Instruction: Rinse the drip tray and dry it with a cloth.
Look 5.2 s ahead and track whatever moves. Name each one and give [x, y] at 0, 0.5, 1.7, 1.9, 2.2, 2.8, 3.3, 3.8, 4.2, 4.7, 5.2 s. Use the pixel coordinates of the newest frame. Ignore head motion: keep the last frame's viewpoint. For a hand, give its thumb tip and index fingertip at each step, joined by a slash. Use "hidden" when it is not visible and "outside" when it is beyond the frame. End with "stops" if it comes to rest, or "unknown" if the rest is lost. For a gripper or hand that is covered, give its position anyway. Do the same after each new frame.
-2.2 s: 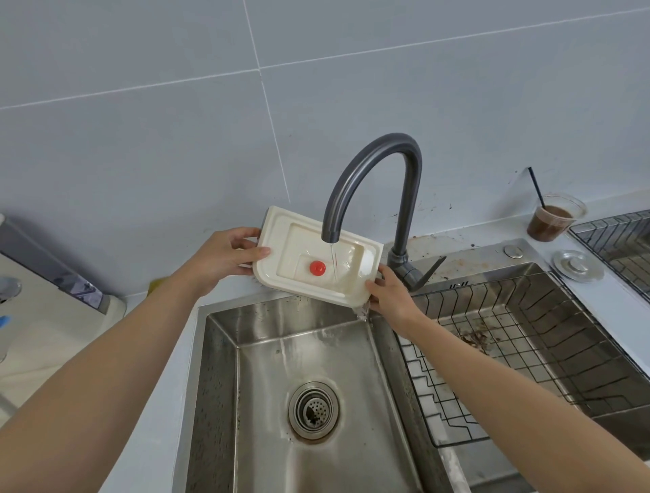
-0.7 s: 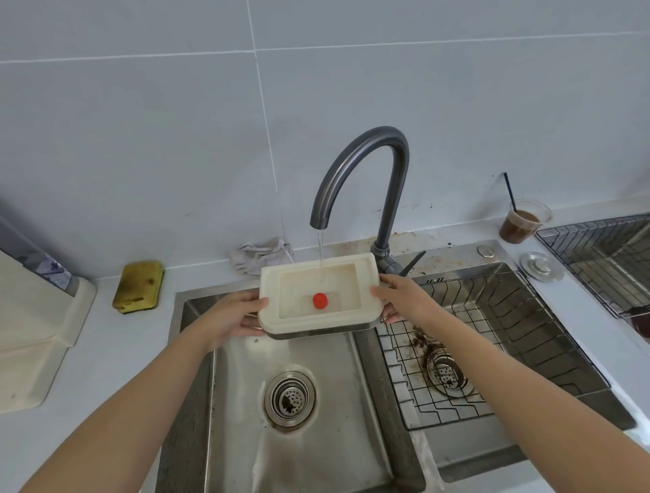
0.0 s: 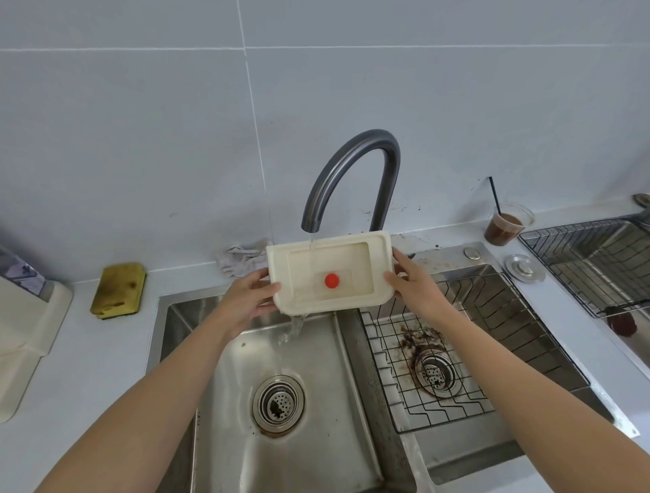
cream drip tray with red float: [331, 272] [322, 266] [263, 289] [277, 302] [304, 314] [319, 302] [319, 301] [313, 304] [296, 312] [275, 324] [267, 343]
dark gray faucet lever: [410, 257] [410, 257] [410, 257] [410, 257] [410, 257] [410, 257] [397, 268] stops
left hand: [280, 287]/[280, 270] [269, 272]/[266, 249] [213, 297]/[215, 287] [229, 314]/[231, 310] [257, 327]/[259, 319] [272, 310]/[276, 301] [272, 308]/[273, 301] [266, 313]/[269, 305] [245, 320]/[251, 313] [241, 339]/[223, 299] [240, 367]/[220, 309]
right hand: [384, 272]/[383, 242] [373, 275]/[371, 247] [318, 280]/[310, 268] [330, 290]/[322, 281] [356, 302]/[347, 295] [387, 270]/[411, 259] [378, 251]/[415, 250] [368, 262]/[408, 247] [331, 354]/[336, 279] [311, 370]/[312, 305] [308, 383]/[295, 336]

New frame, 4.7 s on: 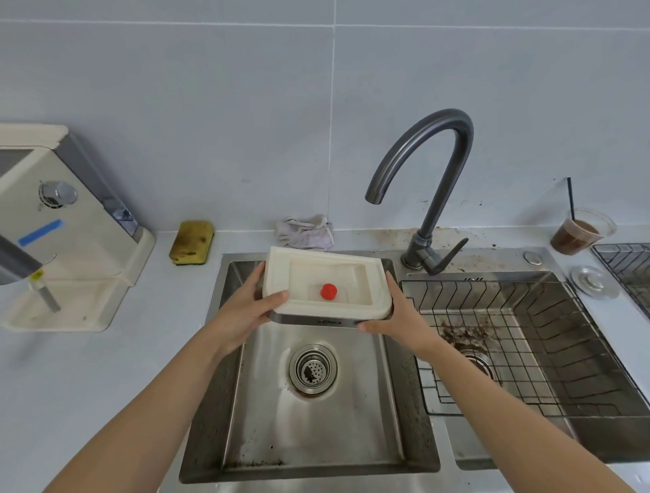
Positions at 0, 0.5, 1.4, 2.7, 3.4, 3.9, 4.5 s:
cream drip tray with red float: [327, 287] [318, 300] [321, 316] [310, 304] [268, 294] [258, 294] [270, 289]
left hand: [298, 291]/[283, 257] [295, 315]/[281, 264] [309, 270]/[270, 278] [251, 283]/[277, 289] [224, 287]/[237, 286] [225, 283]/[238, 288] [218, 279]/[249, 276]
right hand: [354, 332]/[361, 277] [352, 342]/[342, 302] [354, 315]/[339, 349] [338, 327]/[343, 290] [324, 296]/[330, 238] [293, 250]/[281, 223] [294, 227]/[289, 208]

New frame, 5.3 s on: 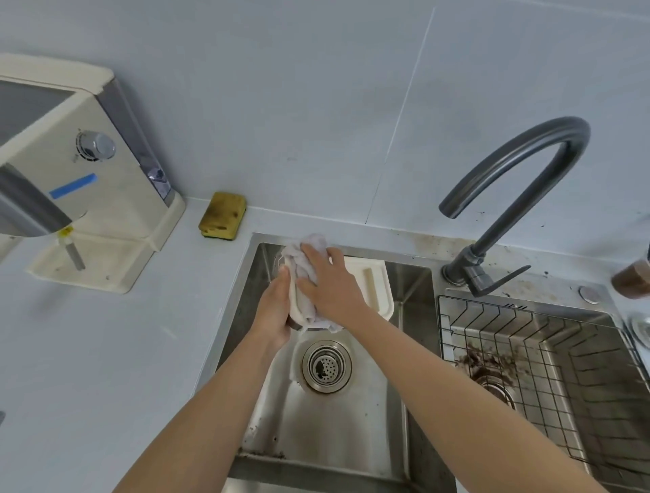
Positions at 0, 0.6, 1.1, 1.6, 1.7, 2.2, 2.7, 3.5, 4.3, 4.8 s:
cream drip tray with red float: [343, 289] [327, 287] [342, 303] [328, 293] [322, 289] [319, 283] [326, 293] [346, 301] [343, 299] [342, 294]
pale lilac cloth: [310, 280] [320, 319] [340, 259] [345, 268] [359, 265] [378, 286] [376, 306] [342, 318] [345, 287] [355, 283]
left hand: [288, 261]/[314, 272] [296, 269]/[300, 279] [301, 269]/[317, 276] [288, 269]/[301, 273] [284, 268]/[294, 270] [281, 267]/[289, 262] [291, 280]/[293, 274] [313, 280]/[312, 282] [308, 268]/[316, 272] [302, 273]/[316, 276]
right hand: [298, 272]/[300, 241] [323, 328]/[304, 305] [349, 267]/[321, 244] [359, 271]/[326, 261] [370, 277]/[340, 258] [379, 299]/[365, 275] [366, 291]/[355, 272] [325, 305]/[319, 298] [354, 294]/[332, 288] [363, 288]/[341, 276]

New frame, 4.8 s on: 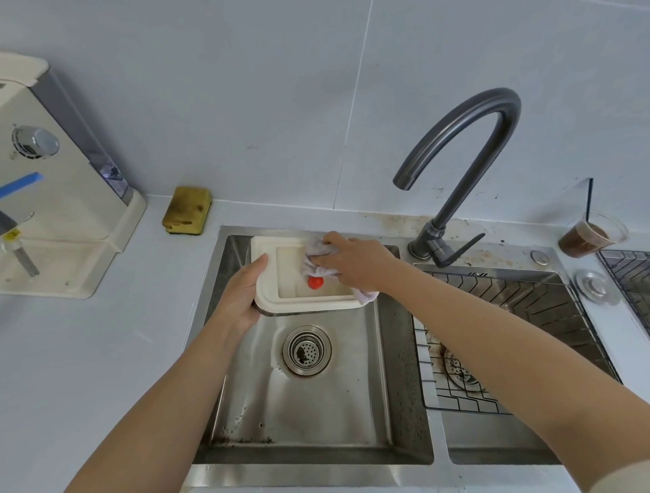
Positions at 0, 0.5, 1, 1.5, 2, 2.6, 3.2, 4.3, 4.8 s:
cream drip tray with red float: [313, 275] [309, 274] [295, 267] [308, 236] [288, 258] [286, 270] [267, 275] [291, 291] [276, 360]
pale lilac cloth: [325, 264] [362, 306] [343, 277] [292, 260] [357, 247] [360, 264] [316, 215] stops
left hand: [272, 259]/[286, 261] [276, 260]/[276, 264] [262, 254]/[269, 256] [269, 252]/[284, 258] [248, 256]/[260, 252] [238, 255]/[254, 252] [224, 263]/[235, 260] [233, 267]/[257, 269] [219, 432]/[206, 321]
right hand: [333, 267]/[311, 258] [336, 280]/[348, 288] [329, 261]/[321, 254] [291, 280]/[286, 251] [349, 252]/[354, 228] [353, 238]/[348, 239] [329, 226]/[304, 207] [312, 338]/[343, 259] [319, 426]/[320, 330]

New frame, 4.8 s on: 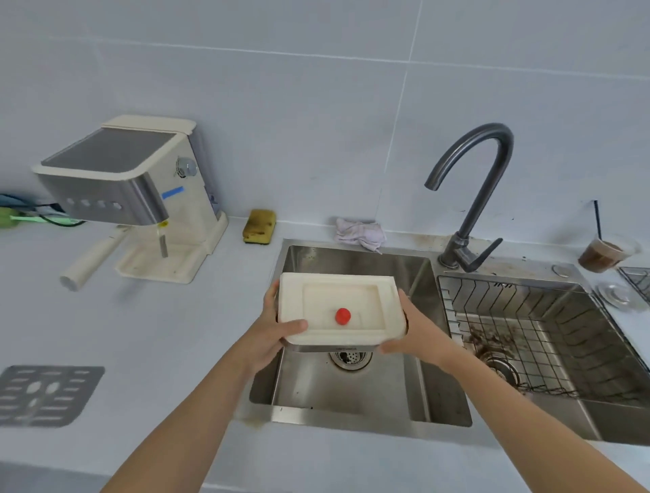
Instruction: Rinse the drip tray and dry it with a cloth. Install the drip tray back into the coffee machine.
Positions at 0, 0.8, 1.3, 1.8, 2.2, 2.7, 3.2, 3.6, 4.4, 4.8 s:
cream drip tray with red float: [341, 311] [163, 344] [168, 373] stops
slotted metal drip grate: [45, 395] [45, 395] [45, 395] [45, 395] [45, 395] [44, 396] [43, 398] [43, 385] [157, 365] [171, 370]
left hand: [313, 331]/[293, 278] [108, 398]/[130, 321] [122, 415]/[126, 338] [110, 416]/[120, 335] [31, 416]/[54, 339] outside/[31, 360] outside/[31, 362] outside/[7, 362] [117, 366]/[93, 360] [135, 369]/[109, 362]
right hand: [376, 356]/[373, 290] [186, 386]/[215, 316] [172, 421]/[214, 356] [154, 415]/[232, 348] [73, 394]/[113, 324] [55, 421]/[89, 365] [50, 422]/[91, 361] [65, 398]/[85, 354] [175, 374]/[200, 335] [190, 376]/[214, 340]

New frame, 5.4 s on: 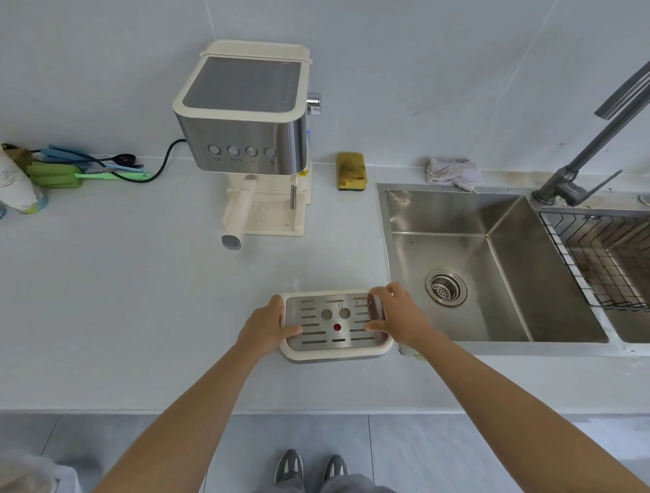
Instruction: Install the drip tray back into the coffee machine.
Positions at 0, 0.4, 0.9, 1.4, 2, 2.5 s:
cream drip tray with red float: [336, 326] [337, 326] [331, 322] [278, 266] [259, 230] [266, 222]
slotted metal drip grate: [336, 322] [337, 323] [333, 320] [271, 259] [245, 218] [254, 207]
left hand: [300, 326]/[280, 316] [316, 359]/[294, 306] [309, 362]/[282, 296] [251, 300]/[234, 236] [233, 257]/[221, 208] [238, 242]/[227, 196]
right hand: [363, 323]/[368, 293] [364, 344]/[381, 285] [357, 359]/[366, 293] [298, 297]/[309, 240] [273, 257]/[291, 210] [274, 243]/[294, 215]

